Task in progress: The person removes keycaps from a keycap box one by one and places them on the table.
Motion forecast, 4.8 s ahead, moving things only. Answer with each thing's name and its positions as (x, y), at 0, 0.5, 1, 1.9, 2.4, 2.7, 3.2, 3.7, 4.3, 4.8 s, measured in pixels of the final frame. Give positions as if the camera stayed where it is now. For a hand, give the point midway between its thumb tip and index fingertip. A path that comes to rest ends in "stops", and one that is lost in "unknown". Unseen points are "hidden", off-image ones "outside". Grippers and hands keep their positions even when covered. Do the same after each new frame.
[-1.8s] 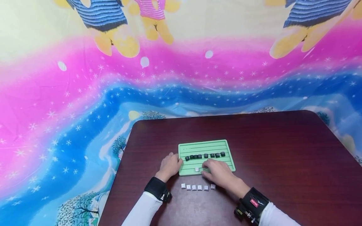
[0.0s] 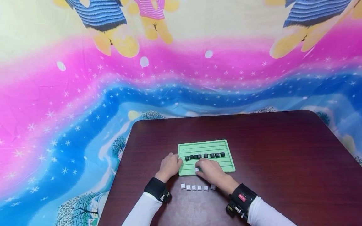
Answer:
white keycap: (196, 169) (197, 169) (198, 168) (203, 171) (206, 172) (208, 172) (211, 174) (213, 175) (217, 178) (220, 182)
right hand: (197, 171) (197, 171) (198, 169) (204, 172) (207, 173) (209, 173) (212, 175) (214, 177) (218, 179) (223, 183)

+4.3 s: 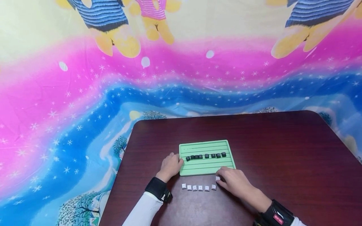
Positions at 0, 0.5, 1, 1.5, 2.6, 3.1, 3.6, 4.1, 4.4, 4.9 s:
white keycap: (218, 178) (221, 182) (222, 186) stops
right hand: (219, 179) (224, 184) (225, 188) (224, 188) (226, 178) (226, 173) (227, 169) (227, 165) (225, 161) (225, 157)

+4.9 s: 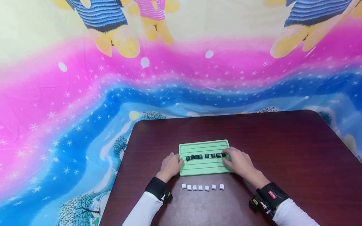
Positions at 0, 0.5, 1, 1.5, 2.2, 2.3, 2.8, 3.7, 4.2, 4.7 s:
black keycap: (223, 154) (223, 154) (224, 154) (223, 153) (222, 154) (221, 155) (215, 162) (204, 172) (199, 178) (193, 185)
right hand: (225, 156) (224, 154) (224, 154) (224, 155) (223, 156) (222, 156) (216, 164) (204, 174) (199, 180) (193, 187)

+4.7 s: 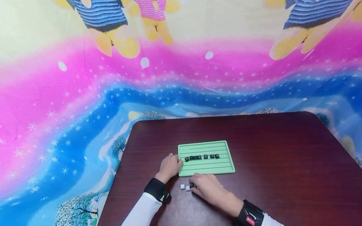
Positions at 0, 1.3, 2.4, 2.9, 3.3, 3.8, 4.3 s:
black keycap: (192, 185) (181, 199) stops
right hand: (192, 187) (183, 201) (183, 202) (182, 197) (185, 191) (190, 183) (197, 176)

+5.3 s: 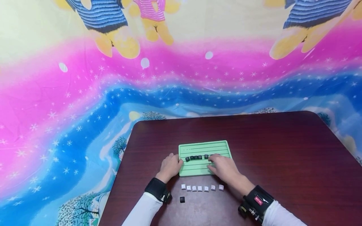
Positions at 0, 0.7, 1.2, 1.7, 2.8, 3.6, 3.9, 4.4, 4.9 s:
black keycap: (217, 156) (217, 156) (217, 156) (218, 155) (217, 155) (211, 162) (210, 165) (206, 170) (203, 175)
right hand: (210, 164) (215, 159) (218, 156) (219, 157) (218, 157) (212, 165) (211, 167) (207, 172) (205, 177)

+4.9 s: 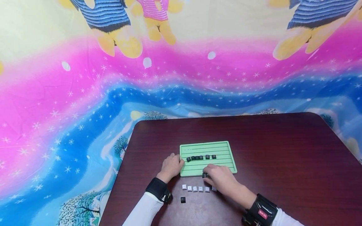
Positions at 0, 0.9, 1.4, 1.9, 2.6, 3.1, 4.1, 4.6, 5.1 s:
black keycap: (204, 175) (197, 184) (193, 193) (190, 198) (188, 202) stops
right hand: (206, 177) (199, 187) (196, 196) (193, 200) (191, 205) (191, 204) (191, 199) (193, 185) (200, 173)

